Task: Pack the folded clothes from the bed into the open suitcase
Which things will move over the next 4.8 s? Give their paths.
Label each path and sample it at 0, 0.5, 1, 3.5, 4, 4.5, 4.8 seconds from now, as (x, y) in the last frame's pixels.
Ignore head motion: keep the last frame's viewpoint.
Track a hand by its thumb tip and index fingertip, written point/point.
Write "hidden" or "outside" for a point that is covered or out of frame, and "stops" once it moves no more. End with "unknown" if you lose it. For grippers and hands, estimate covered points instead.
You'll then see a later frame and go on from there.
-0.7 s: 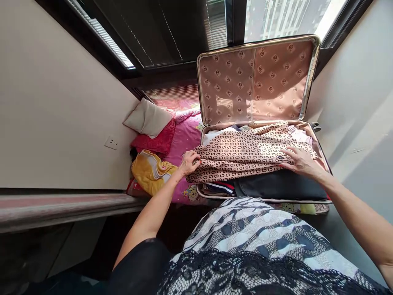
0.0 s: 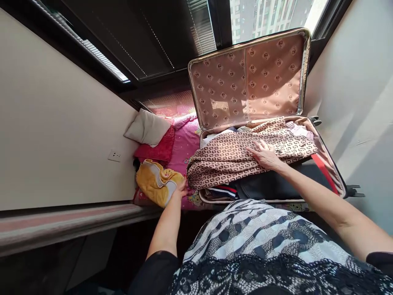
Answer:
beige patterned garment: (246, 153) (238, 156) (269, 148) (303, 97) (277, 140) (271, 142) (273, 141)
right hand: (258, 156)/(248, 148) (228, 171)/(225, 161) unknown

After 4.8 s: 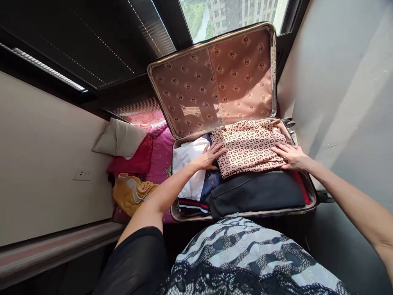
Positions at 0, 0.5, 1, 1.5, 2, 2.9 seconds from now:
beige patterned garment: (249, 147) (255, 134) (255, 147) (251, 145) (247, 141) (247, 150)
left hand: (216, 168)/(225, 150) (225, 133)/(226, 129) (223, 138)/(223, 139) (239, 160)/(240, 142) (224, 166)/(237, 159) (238, 138)/(234, 132)

